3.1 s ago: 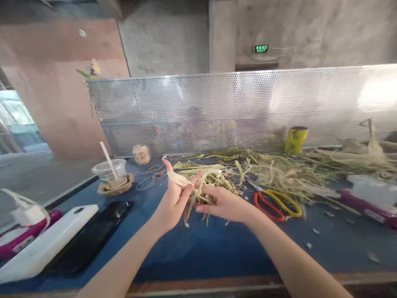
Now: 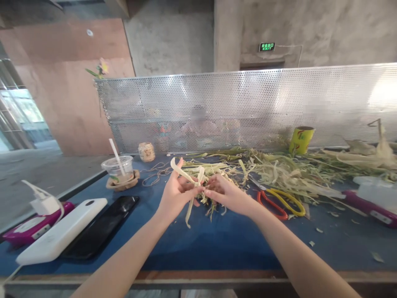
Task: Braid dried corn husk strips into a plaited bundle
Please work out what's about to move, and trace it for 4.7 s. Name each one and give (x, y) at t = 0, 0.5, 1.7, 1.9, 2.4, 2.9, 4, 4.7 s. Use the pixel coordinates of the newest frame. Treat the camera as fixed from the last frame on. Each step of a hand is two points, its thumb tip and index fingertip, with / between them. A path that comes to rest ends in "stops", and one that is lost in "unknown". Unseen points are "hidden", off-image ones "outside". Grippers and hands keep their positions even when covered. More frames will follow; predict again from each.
left hand: (205, 187)/(180, 158) (203, 184)/(184, 162) (198, 180)/(164, 161) (196, 176)/(164, 159) (204, 189)/(183, 162) (203, 192)/(180, 163) (202, 182)/(179, 166) (200, 182)/(181, 162)
right hand: (205, 188)/(208, 185) (212, 191)/(220, 202) (199, 182)/(204, 189) (201, 181)/(204, 186) (200, 185)/(203, 187) (203, 181)/(200, 192) (205, 184)/(205, 177) (204, 191)/(198, 194)

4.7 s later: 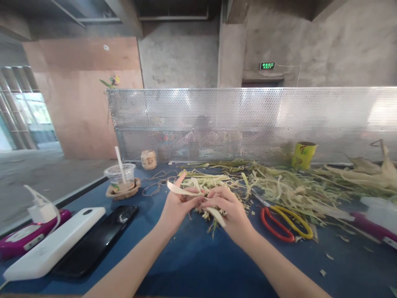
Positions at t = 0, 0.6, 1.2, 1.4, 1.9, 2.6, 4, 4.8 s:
pale corn husk strip braid: (202, 197) (204, 196) (202, 202) (203, 201) (208, 202) (199, 199) (203, 200) (206, 207)
left hand: (204, 196)/(185, 174) (205, 196)/(182, 172) (207, 204)/(181, 177) (210, 207)/(186, 178) (213, 206)/(198, 183) (214, 211)/(206, 191) (214, 212)/(202, 181) (210, 204)/(193, 181)
right hand: (208, 207)/(202, 209) (208, 200)/(212, 202) (209, 212)/(200, 200) (208, 206)/(206, 205) (210, 200)/(214, 185) (211, 208)/(200, 204) (209, 211)/(205, 191) (215, 210)/(213, 213)

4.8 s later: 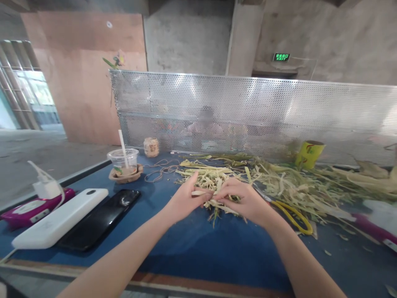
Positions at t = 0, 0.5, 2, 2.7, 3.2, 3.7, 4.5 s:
pale corn husk strip braid: (208, 196) (211, 196) (213, 200) (219, 200) (220, 191) stops
left hand: (213, 193)/(196, 170) (212, 203)/(203, 169) (215, 207)/(203, 167) (216, 208)/(206, 166) (214, 200)/(201, 162) (212, 197)/(202, 162) (213, 194)/(203, 162)
right hand: (218, 199)/(216, 203) (222, 198)/(219, 194) (225, 202)/(220, 206) (221, 203)/(219, 197) (217, 198)/(216, 181) (217, 196)/(215, 176) (219, 194)/(217, 174)

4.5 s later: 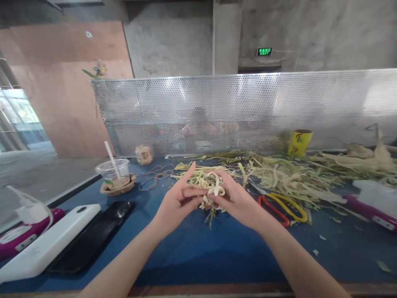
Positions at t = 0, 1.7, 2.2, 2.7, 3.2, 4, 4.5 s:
pale corn husk strip braid: (214, 191) (211, 186) (210, 187) (209, 189) (205, 193) (200, 190) (201, 193)
left hand: (204, 196)/(192, 164) (203, 195)/(163, 161) (200, 188)/(176, 162) (192, 181)/(171, 156) (204, 194)/(184, 168) (199, 186)/(175, 162) (209, 201)/(182, 164)
right hand: (210, 196)/(206, 175) (212, 183)/(217, 178) (206, 191)/(205, 185) (206, 187)/(207, 193) (202, 196)/(205, 191) (200, 193)/(194, 192) (210, 184)/(202, 180)

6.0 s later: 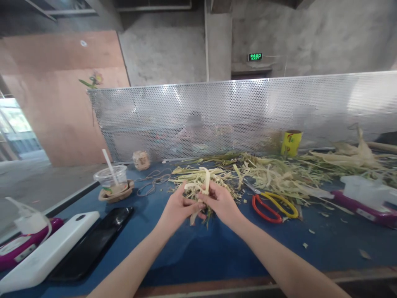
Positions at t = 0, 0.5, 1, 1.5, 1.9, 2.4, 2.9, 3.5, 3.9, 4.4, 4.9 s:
pale corn husk strip braid: (201, 192) (200, 190) (203, 191) (203, 197) (202, 201) (198, 201) (203, 200) (201, 201) (198, 205) (199, 197) (199, 196)
left hand: (207, 203)/(187, 179) (203, 199)/(174, 170) (201, 191)/(178, 174) (210, 200)/(191, 172) (206, 203)/(187, 176) (202, 199)/(184, 171) (200, 200)/(168, 164) (200, 206)/(180, 177) (190, 192)/(197, 177) (193, 188)/(180, 173) (200, 198)/(176, 173)
right hand: (198, 195)/(202, 195) (201, 186)/(199, 197) (203, 187)/(205, 178) (203, 187)/(199, 184) (207, 183)/(204, 183) (208, 203)/(215, 212) (202, 205)/(196, 201) (198, 198)/(202, 199) (196, 197)/(199, 206) (201, 187)/(192, 197) (194, 201)/(190, 191)

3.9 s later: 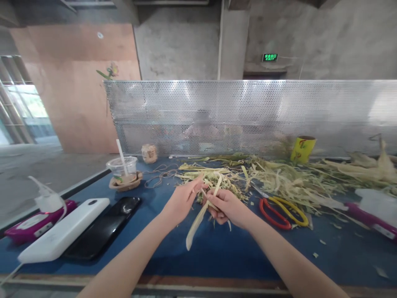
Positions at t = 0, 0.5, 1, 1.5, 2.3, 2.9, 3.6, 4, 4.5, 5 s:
pale corn husk strip braid: (207, 201) (208, 193) (207, 192) (210, 200) (211, 191) (211, 197) (210, 195) (210, 198) (209, 197) (206, 197)
left hand: (200, 188)/(207, 174) (203, 185)/(189, 168) (209, 195)/(185, 168) (218, 211)/(194, 180) (214, 194)/(186, 163) (218, 198)/(200, 173) (209, 191)/(185, 162) (209, 187)/(185, 166) (214, 199)/(193, 164) (211, 196)/(197, 169)
right hand: (206, 193)/(208, 203) (212, 183)/(201, 193) (203, 197)/(198, 187) (207, 201)/(202, 201) (212, 187)/(208, 170) (223, 180)/(215, 167) (209, 191)/(208, 197) (206, 201)/(206, 206) (204, 205)/(211, 176) (220, 194)/(221, 204)

